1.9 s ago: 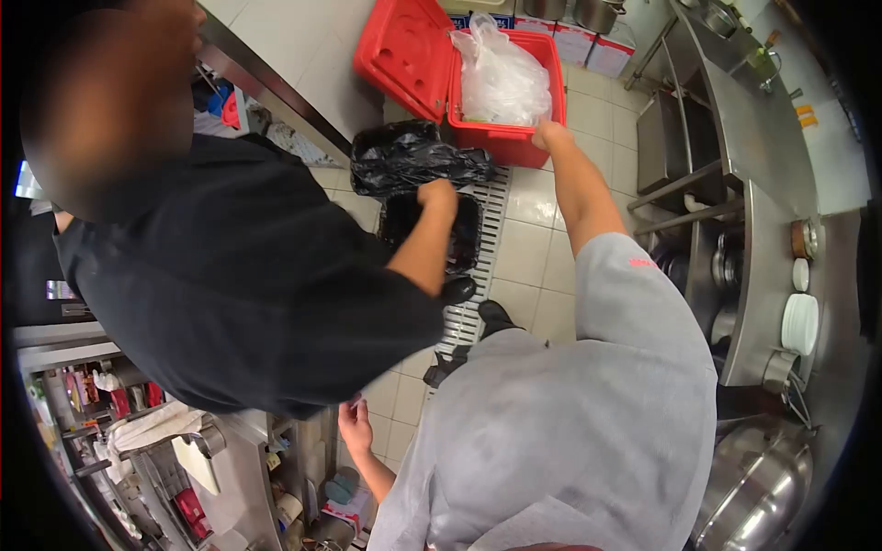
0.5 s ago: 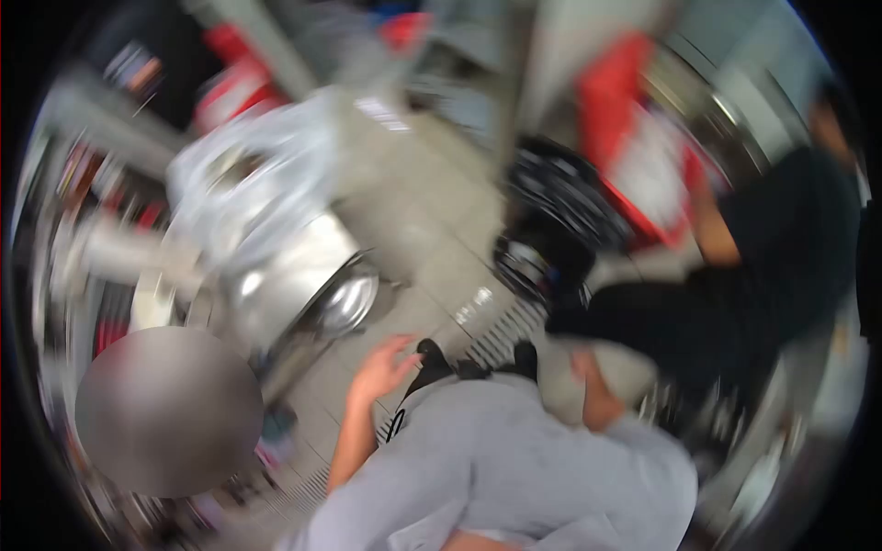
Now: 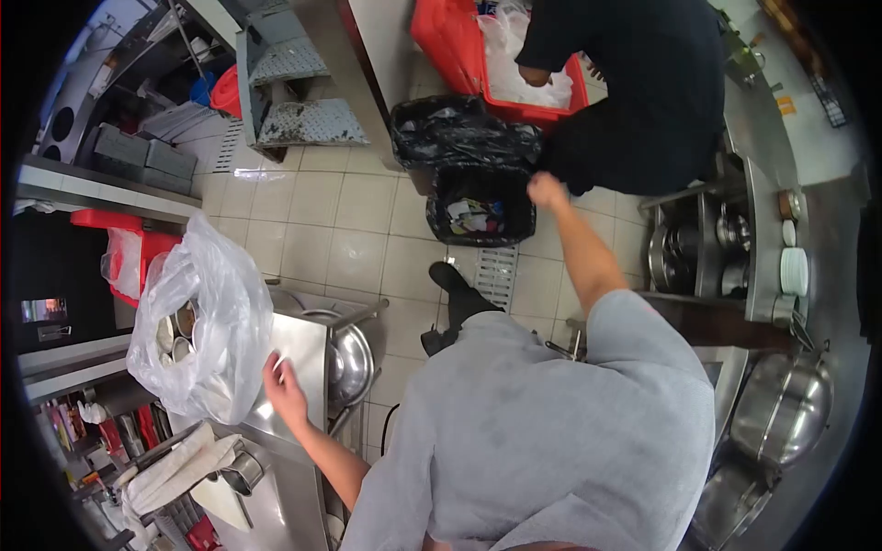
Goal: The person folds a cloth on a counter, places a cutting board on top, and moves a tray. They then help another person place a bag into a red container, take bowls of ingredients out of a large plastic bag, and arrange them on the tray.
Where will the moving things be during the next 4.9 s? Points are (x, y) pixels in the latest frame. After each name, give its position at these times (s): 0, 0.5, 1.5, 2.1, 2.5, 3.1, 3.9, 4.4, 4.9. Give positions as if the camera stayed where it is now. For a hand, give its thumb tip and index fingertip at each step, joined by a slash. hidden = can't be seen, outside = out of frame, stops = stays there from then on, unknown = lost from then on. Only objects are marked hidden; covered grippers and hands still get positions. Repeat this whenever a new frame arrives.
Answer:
large clear plastic bag: (207, 324) (207, 324) (248, 353) (232, 382) (222, 366) (236, 379) (194, 377) (208, 398) (208, 398)
steel bowl of bright white powder: hidden hidden (222, 384) (222, 384) (222, 384) (223, 387) (224, 391) (281, 383) (159, 340)
left hand: (285, 364)/(275, 356) (228, 375)/(242, 385) (316, 460)/(316, 455) (374, 494)/(379, 498) (173, 377)/(173, 381) (174, 428)/(162, 440) (236, 410)/(236, 420) (314, 393)/(324, 393) (182, 372)/(188, 378)
right hand: (530, 188)/(534, 184) (527, 281)/(527, 283) (281, 236)/(279, 234) (189, 326)/(162, 322) (149, 344)/(146, 346) (181, 325)/(174, 347) (153, 353)/(155, 366) (263, 381)/(265, 379) (136, 329)/(143, 331)

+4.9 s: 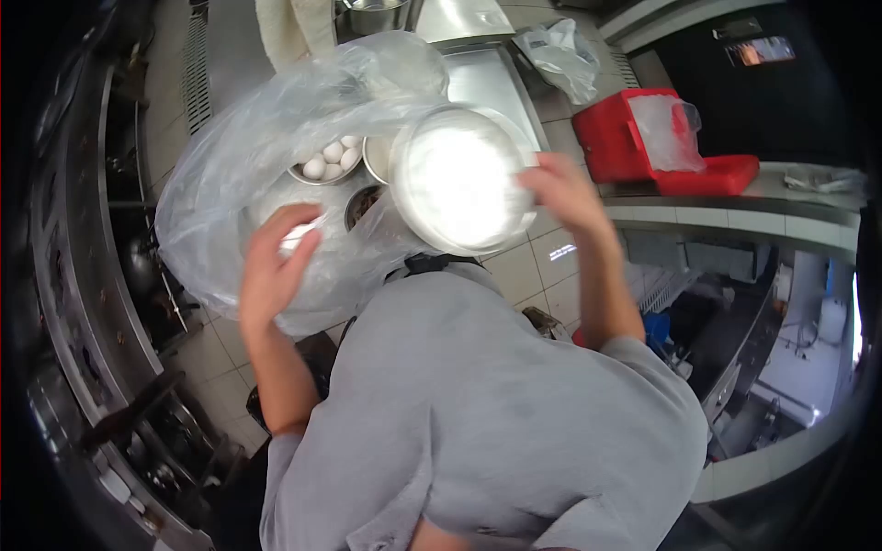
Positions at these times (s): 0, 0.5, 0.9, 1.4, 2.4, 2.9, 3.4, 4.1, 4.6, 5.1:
large clear plastic bag: (289, 172) (342, 169) (336, 185) (305, 205) (322, 161) (325, 177) (339, 177) (308, 195) (293, 199) (283, 205)
steel bowl of bright white powder: (462, 179) (546, 149) (536, 162) stops
steel bowl of eggs: (327, 156) (327, 156) (327, 156) (327, 156) (317, 175) (548, 89) (504, 81) (507, 92) stops
steel bowl of off-white flour: (382, 152) (382, 152) (382, 152) (382, 152) (382, 152) (382, 152) (382, 152) (382, 152) (394, 154) (328, 167)
left hand: (320, 229)/(319, 211) (410, 190)/(411, 162) (439, 221)/(446, 179) (427, 230)/(426, 203) (208, 98)/(209, 95) (293, 171)/(281, 148) (321, 247)/(305, 234) (371, 271)/(368, 269) (317, 260)/(316, 260) (198, 210)/(187, 183)
right hand: (520, 175)/(508, 173) (577, 159)/(570, 160) (561, 170)/(555, 168) (403, 182)/(384, 177) (362, 198)/(358, 200) (584, 118)/(585, 110) (519, 109)/(518, 105) (434, 193)/(442, 194) (432, 149)/(437, 143) (353, 164)/(368, 161)

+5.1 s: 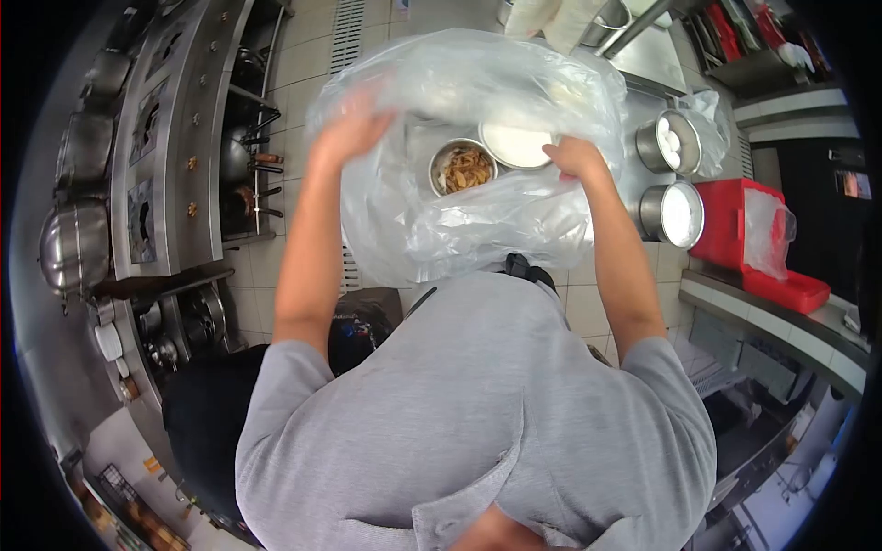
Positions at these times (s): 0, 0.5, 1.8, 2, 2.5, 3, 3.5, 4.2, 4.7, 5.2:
large clear plastic bag: (462, 152) (449, 123) (477, 125) (461, 133) (432, 142) (460, 137) (471, 123) (441, 115) (424, 118) (412, 121)
steel bowl of coarse beige flour: (442, 83) (438, 80) (633, 207) stops
steel bowl of off-white flour: (520, 138) (523, 137) (523, 137) (523, 137) (514, 140) (559, 178) (566, 194) (564, 209) stops
steel bowl of pale yellow powder with spoon: hidden hidden (588, 99) (588, 99) (588, 99) hidden hidden (570, 101) (559, 83) (484, 109)
left hand: (396, 111)/(393, 80) (378, 29)/outside (541, 204)/(543, 159) (546, 217)/(553, 182) (539, 233)/(553, 217) (473, 164)/(481, 153) (458, 98)/(459, 91) (525, 203)/(544, 172) (528, 191)/(542, 155) (491, 157)/(487, 141)
right hand: (547, 146)/(557, 150) (430, 115)/(442, 106) (626, 242)/(633, 240) (635, 236)/(639, 224) (529, 171)/(527, 163) (603, 205)/(609, 198) (574, 239)/(577, 240) (521, 96)/(522, 91) (533, 98)/(534, 95) (517, 151)/(524, 139)

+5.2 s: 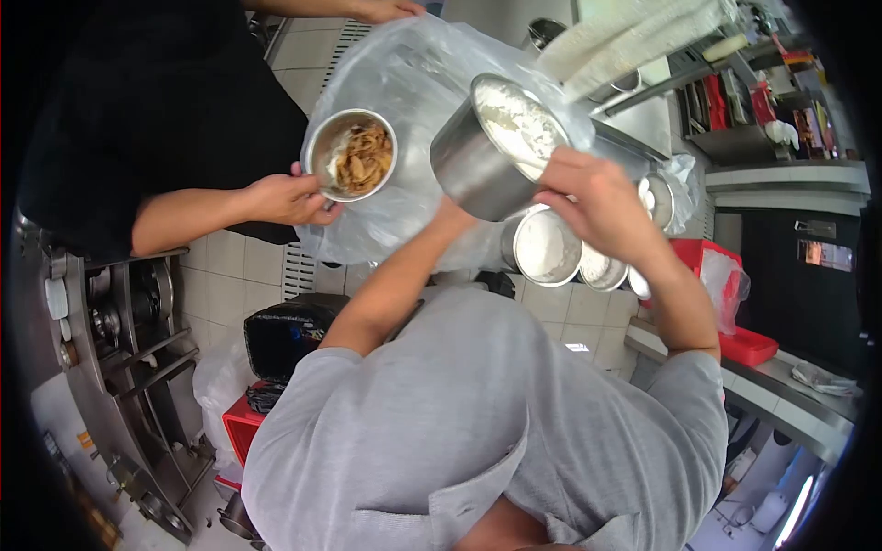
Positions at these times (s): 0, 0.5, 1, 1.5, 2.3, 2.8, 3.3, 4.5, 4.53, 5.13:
large clear plastic bag: (420, 138) (381, 118) (328, 284) stops
steel bowl of pale yellow powder with spoon: (500, 145) (614, 169) (607, 182) (606, 188) stops
small steel bowl of brown slices: (351, 156) (351, 156) (351, 156) (468, 190) (648, 138) (643, 153) (633, 156) stops
large stainless steel tray: (605, 195) (605, 195) (605, 195) (605, 195) (605, 195) (605, 195) (605, 195) (605, 195) (550, 207) (538, 203)
left hand: (486, 188)/(485, 173) (417, 221)/(414, 206) (465, 251)/(457, 240) (460, 258)/(453, 248) (584, 176)/(567, 162) (587, 195)/(579, 180) (453, 274)/(437, 278) (476, 260)/(445, 251) (476, 260)/(446, 251) (472, 257)/(437, 255)
right hand: (546, 197)/(553, 188) (631, 203)/(635, 203) (595, 204)/(590, 193) (488, 172)/(493, 167) (662, 138)/(661, 138) (651, 145)/(650, 143) (638, 146)/(641, 151) unknown

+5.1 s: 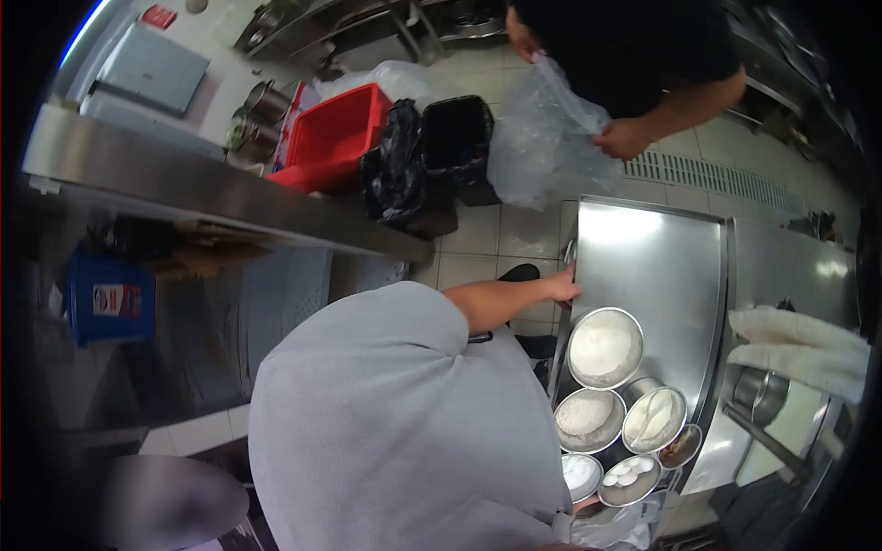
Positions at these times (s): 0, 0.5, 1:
large stainless steel tray: (645, 337) (640, 339) (630, 351)
left hand: (580, 288)/(576, 257) (579, 291)/(581, 286) (575, 258)/(579, 257)

